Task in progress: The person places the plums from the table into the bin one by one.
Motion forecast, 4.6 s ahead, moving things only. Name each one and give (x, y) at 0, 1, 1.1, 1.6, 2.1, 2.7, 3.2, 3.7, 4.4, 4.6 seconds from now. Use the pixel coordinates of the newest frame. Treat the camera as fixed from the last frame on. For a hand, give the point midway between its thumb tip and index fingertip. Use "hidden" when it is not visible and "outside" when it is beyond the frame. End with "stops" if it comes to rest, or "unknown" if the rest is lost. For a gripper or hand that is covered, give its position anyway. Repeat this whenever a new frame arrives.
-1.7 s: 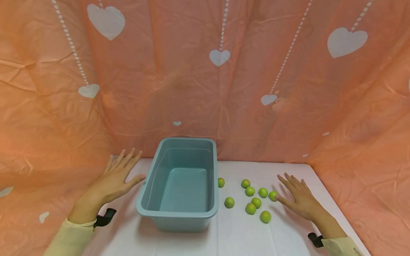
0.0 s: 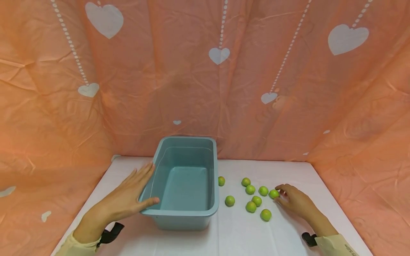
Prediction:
green plum: (274, 194) (272, 187) (271, 185) (258, 174) (243, 167) (226, 159) (208, 158) (196, 162) (185, 167) (184, 168)
right hand: (273, 196) (271, 188) (270, 187) (256, 177) (241, 171) (224, 162) (206, 161) (195, 164) (184, 169) (182, 170)

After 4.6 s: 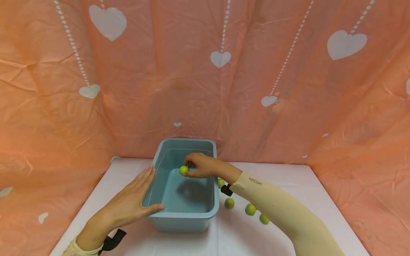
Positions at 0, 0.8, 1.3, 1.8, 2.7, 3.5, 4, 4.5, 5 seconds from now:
green plum: (184, 170) (180, 176) (180, 182) (180, 194) stops
right hand: (182, 172) (179, 178) (178, 183) (176, 183) (184, 171) (209, 159) (230, 169) (243, 178) (256, 183)

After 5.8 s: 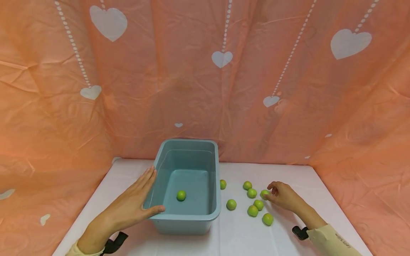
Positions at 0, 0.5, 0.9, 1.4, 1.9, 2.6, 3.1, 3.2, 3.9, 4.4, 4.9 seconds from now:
green plum: (265, 194) (265, 194) (265, 193) (261, 187) (253, 180) (244, 174) (239, 170) (238, 168) (227, 162) (216, 159) (204, 161)
right hand: (263, 195) (263, 197) (263, 196) (260, 189) (253, 182) (243, 176) (237, 173) (236, 171) (225, 165) (215, 162) (202, 164)

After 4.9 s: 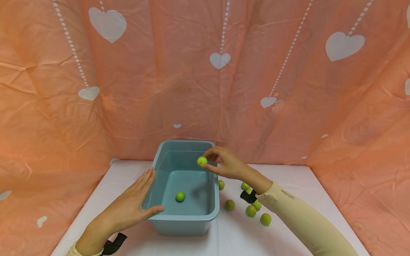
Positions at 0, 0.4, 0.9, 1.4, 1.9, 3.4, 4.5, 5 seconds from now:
green plum: (202, 161) (194, 163) (187, 167) (181, 171) (180, 173) (181, 180) hidden (201, 171)
right hand: (201, 164) (192, 165) (185, 169) (180, 172) (177, 175) (179, 181) (179, 172) (186, 166)

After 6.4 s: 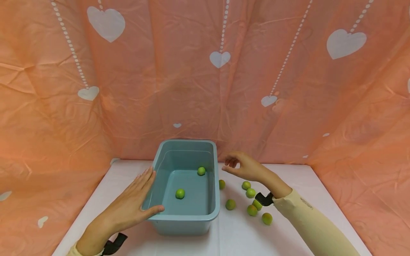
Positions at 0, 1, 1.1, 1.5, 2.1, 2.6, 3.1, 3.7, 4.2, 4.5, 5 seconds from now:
green plum: (246, 185) (246, 185) (246, 185) (246, 185) (246, 185) (246, 185) (246, 186) (246, 184) (245, 177) (242, 175) (236, 170)
right hand: (219, 168) (239, 181) (241, 182) (245, 182) (245, 184) (244, 185) (244, 187) (244, 184) (243, 178) (239, 176) (234, 173)

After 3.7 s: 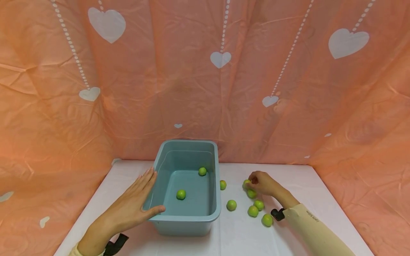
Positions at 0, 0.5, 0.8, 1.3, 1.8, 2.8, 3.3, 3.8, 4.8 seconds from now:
green plum: (247, 184) (246, 177) (243, 175) (237, 171) (232, 164) (213, 159) (202, 162) (194, 166) (185, 173)
right hand: (245, 185) (244, 179) (240, 177) (235, 173) (229, 166) (211, 161) (200, 164) (192, 168) (183, 175)

